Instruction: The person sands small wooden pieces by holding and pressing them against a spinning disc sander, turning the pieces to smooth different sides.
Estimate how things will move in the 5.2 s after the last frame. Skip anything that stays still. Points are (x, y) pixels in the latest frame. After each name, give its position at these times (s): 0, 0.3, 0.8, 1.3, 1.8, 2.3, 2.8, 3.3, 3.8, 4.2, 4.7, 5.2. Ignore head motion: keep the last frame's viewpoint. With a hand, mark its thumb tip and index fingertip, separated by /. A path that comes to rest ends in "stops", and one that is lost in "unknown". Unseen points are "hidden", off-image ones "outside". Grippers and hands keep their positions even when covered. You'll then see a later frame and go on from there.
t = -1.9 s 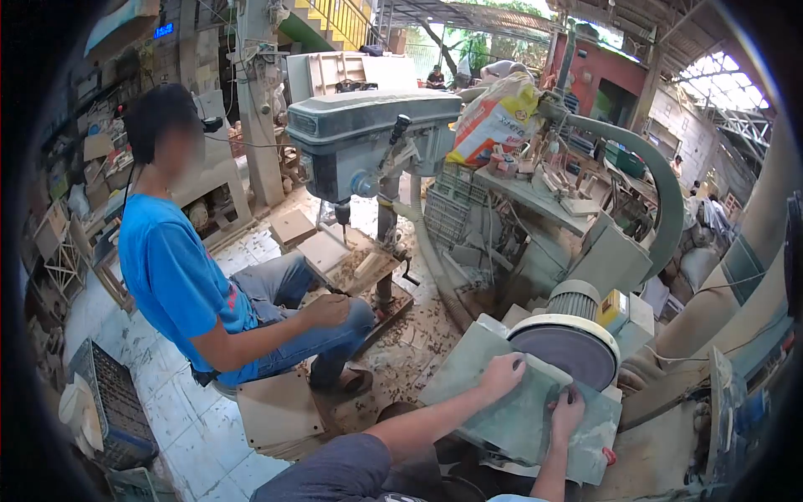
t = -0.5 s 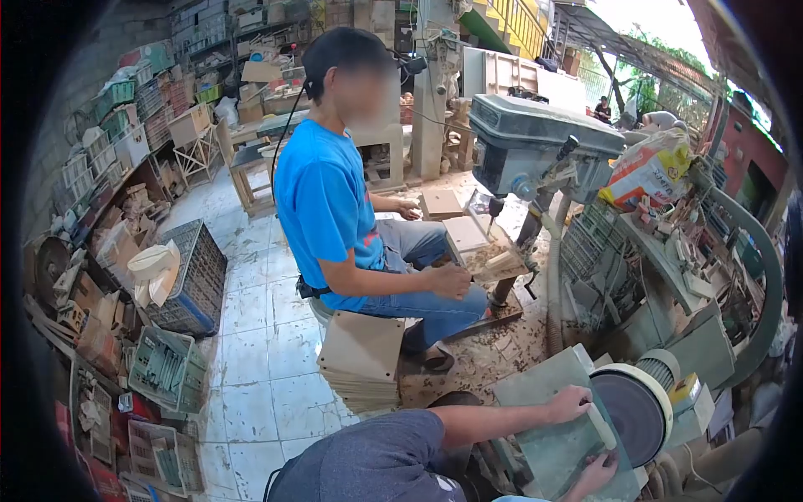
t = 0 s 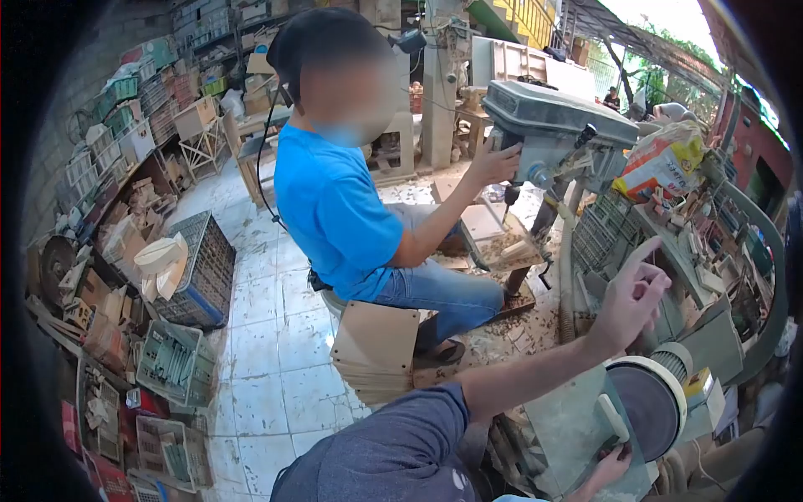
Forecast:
small knife-shaped pale wooden piece: (614, 418) (615, 418) (615, 416) (613, 416) (614, 417) (615, 417) (614, 417) (617, 413) (625, 410) (627, 407) (623, 398) (601, 399)
left hand: (658, 297)/(654, 262) (606, 400)/(604, 396) (601, 398)/(599, 393) (598, 398)/(598, 395) (599, 399)/(598, 395) (599, 398)/(599, 395) (599, 398)/(599, 395) (603, 395)/(604, 392) (610, 396)/(615, 387) (610, 393)/(618, 386) (606, 384)/(611, 377) (597, 382)/(598, 376)
right hand: (623, 445)/(627, 443) (623, 445)/(626, 443) (624, 444)/(624, 444) (622, 440)/(619, 447) (623, 444)/(625, 444) (622, 440)/(620, 446) (622, 440)/(621, 446) (621, 444)/(626, 441) (625, 438)/(632, 435) (628, 436)/(634, 432) (623, 427)/(630, 423) (603, 430)/(608, 425)

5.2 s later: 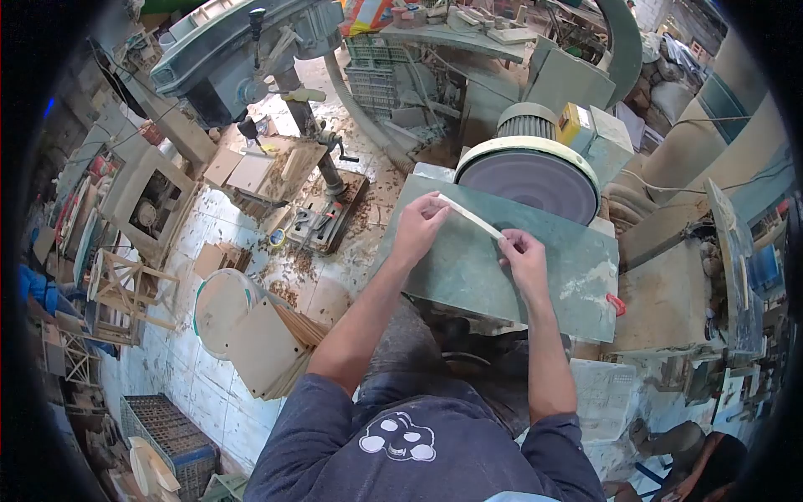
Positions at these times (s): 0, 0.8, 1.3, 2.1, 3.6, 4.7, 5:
small knife-shaped pale wooden piece: (470, 216) (478, 248) (489, 249) (479, 230) (507, 197) (496, 200) (500, 210)
left hand: (447, 207)/(445, 199) (449, 247)/(451, 231) (471, 257)/(469, 254) (453, 202)/(454, 198) (476, 204)/(478, 185) (462, 194)/(463, 188) (468, 198)/(462, 201)
right hand: (504, 240)/(506, 230) (511, 257)/(519, 240) (518, 255)/(529, 235) (495, 268)/(502, 251) (540, 216)/(540, 212) (538, 213)/(536, 210) (545, 219)/(543, 220)

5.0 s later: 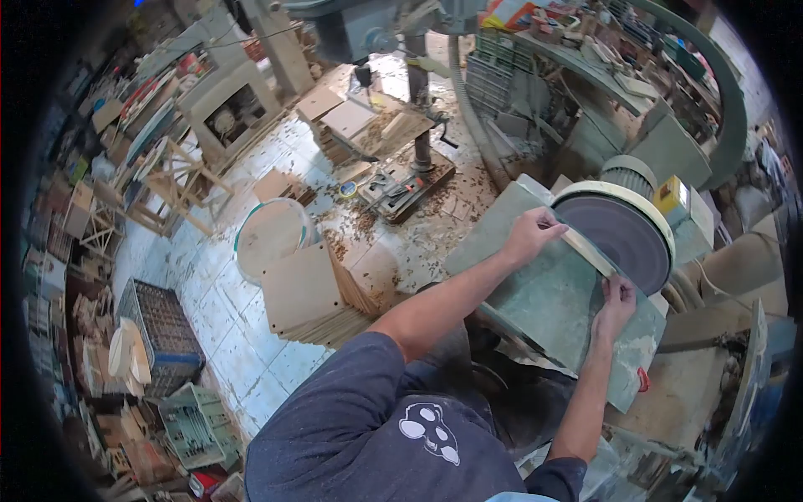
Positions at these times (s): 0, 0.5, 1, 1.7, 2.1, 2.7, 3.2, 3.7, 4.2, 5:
small knife-shaped pale wooden piece: (586, 251) (588, 254) (579, 264) (565, 251) (556, 225) (557, 215) (557, 213) (555, 210) (556, 231) (560, 251)
left hand: (565, 228)/(557, 228) (566, 252)/(571, 234) (568, 265)/(575, 243) (551, 256)/(561, 240) (539, 226)/(550, 212) (538, 213)/(548, 201) (536, 211)/(547, 199) (537, 210)/(547, 197) (545, 242)/(543, 227) (550, 238)/(563, 235)
right hand: (620, 275)/(617, 275) (613, 276)/(619, 270) (584, 280)/(592, 268) (582, 274)/(588, 265) (563, 257)/(568, 241) (560, 244)/(566, 229) (560, 241)/(566, 227) (558, 240)/(564, 224) (564, 235)/(567, 232) (546, 261)/(566, 240)

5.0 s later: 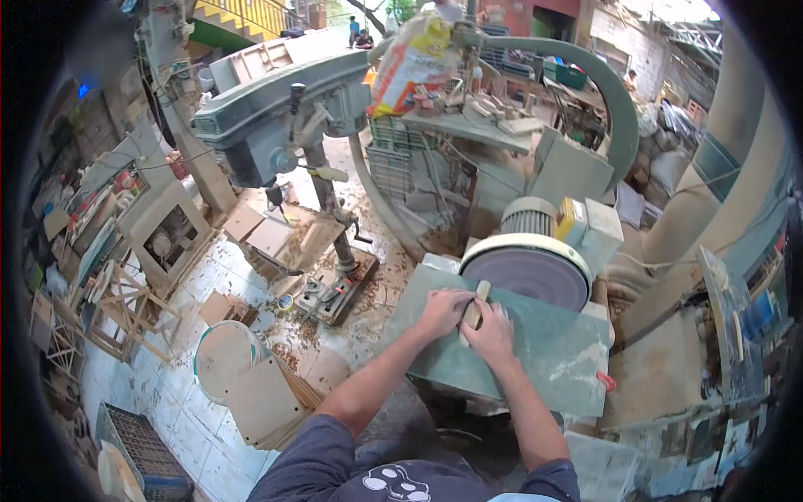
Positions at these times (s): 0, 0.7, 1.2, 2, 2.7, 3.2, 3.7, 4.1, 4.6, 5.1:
small knife-shaped pale wooden piece: (474, 310) (480, 306) (481, 332) (460, 315) (462, 317) (462, 317) (464, 318) (463, 323) (493, 331) (500, 328)
left hand: (462, 302)/(474, 295) (462, 304)/(475, 290) (464, 311)/(478, 306) (455, 309)/(463, 299) (459, 310)/(466, 302) (459, 311)/(467, 303) (462, 312)/(470, 303) (457, 314)/(469, 306) (464, 324)/(476, 311) (472, 316)/(472, 308)
right hand: (462, 323)/(476, 298) (485, 324)/(490, 310) (574, 449)/(582, 442) outside outside outside outside outside (562, 415)/(566, 406) (517, 344)/(522, 334)

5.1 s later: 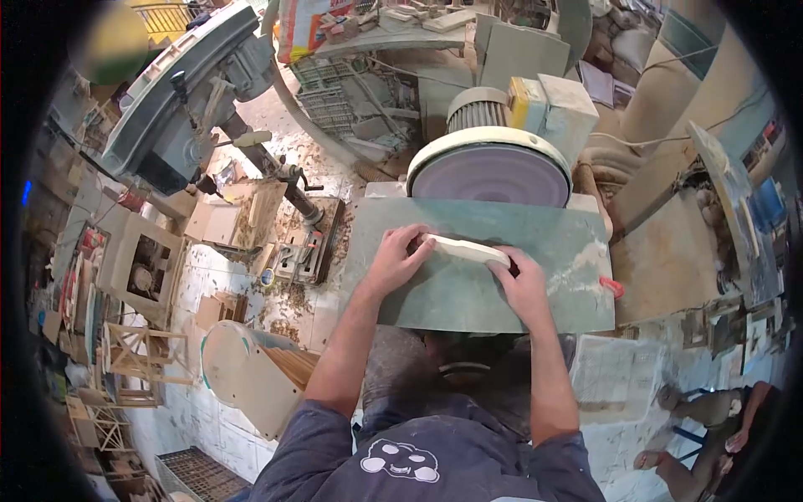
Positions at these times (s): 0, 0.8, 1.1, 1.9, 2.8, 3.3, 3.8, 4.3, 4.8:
small knife-shaped pale wooden piece: (467, 250) (461, 260) (461, 259) (453, 253) (449, 251) (455, 245) (462, 257) (472, 262) (468, 270)
left hand: (429, 243)/(429, 233) (442, 274)/(448, 251) (442, 273)/(442, 252) (432, 255)/(432, 244) (431, 253)/(433, 244) (461, 262)/(465, 234) (463, 275)/(466, 245) (457, 271)/(469, 260) (457, 281)/(456, 267)
right hand: (492, 266)/(496, 251) (487, 263)/(491, 251) (489, 264)/(494, 251) (491, 264)/(492, 262) (485, 274)/(491, 268) (486, 265)/(479, 271) (486, 269)/(483, 263) (491, 264)/(503, 233) (493, 262)/(496, 248)

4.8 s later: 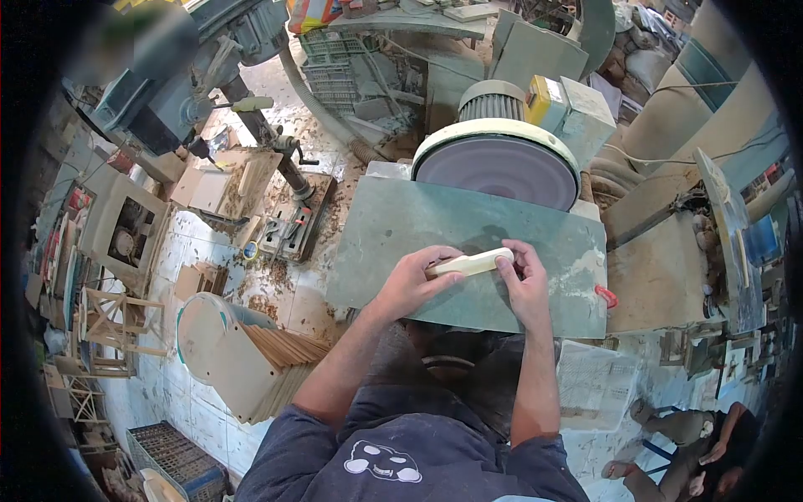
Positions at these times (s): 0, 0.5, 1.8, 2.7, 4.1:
small knife-shaped pale wooden piece: (470, 264) (470, 266) (438, 243) (415, 186) (413, 184)
left hand: (459, 274)/(459, 258) (457, 285)/(458, 256) (417, 257)/(424, 232) (396, 194)/(402, 177) (394, 191)/(399, 173)
right hand: (498, 258)/(501, 244) (501, 257)/(502, 249) (459, 271)/(468, 245) (408, 218)/(422, 190) (407, 215)/(419, 189)

